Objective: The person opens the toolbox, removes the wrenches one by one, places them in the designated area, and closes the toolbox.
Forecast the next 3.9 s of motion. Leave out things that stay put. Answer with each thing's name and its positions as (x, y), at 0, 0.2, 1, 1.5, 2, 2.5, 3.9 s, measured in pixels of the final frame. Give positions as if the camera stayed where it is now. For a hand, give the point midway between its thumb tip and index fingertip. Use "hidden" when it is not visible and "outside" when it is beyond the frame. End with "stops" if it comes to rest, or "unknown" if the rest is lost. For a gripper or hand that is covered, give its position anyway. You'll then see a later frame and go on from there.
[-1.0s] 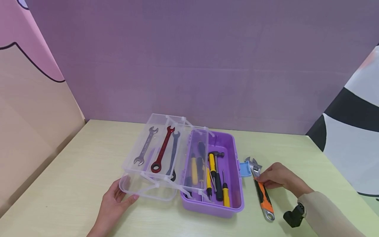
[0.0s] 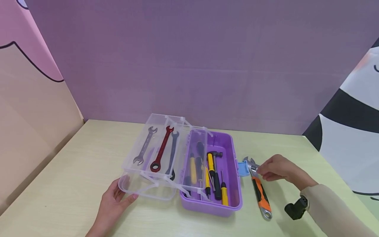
light blue toolbox latch: (243, 169) (243, 169) (239, 163) (234, 163) (234, 163) (234, 163) hidden
right hand: (262, 170) (261, 168) (249, 163) (239, 155) (226, 147) (212, 144) (184, 145)

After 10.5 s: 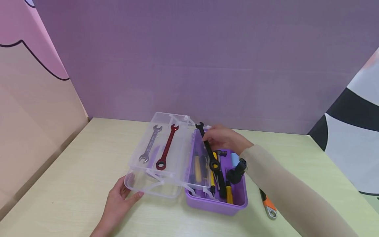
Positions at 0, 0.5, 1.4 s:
black combination wrench: (208, 147) (214, 147) (229, 146)
right hand: (208, 139) (214, 140) (227, 139)

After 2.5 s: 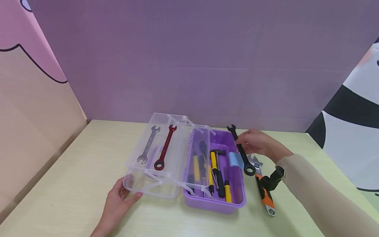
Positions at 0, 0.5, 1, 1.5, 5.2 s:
black combination wrench: (241, 150) (248, 152) (255, 156) (261, 161) (279, 185)
right hand: (238, 142) (246, 144) (252, 148) (258, 151) (278, 175)

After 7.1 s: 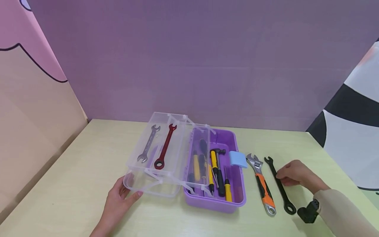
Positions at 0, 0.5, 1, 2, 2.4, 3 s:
right hand: (280, 173) (280, 165) (279, 160) (263, 150) (255, 144) (240, 136)

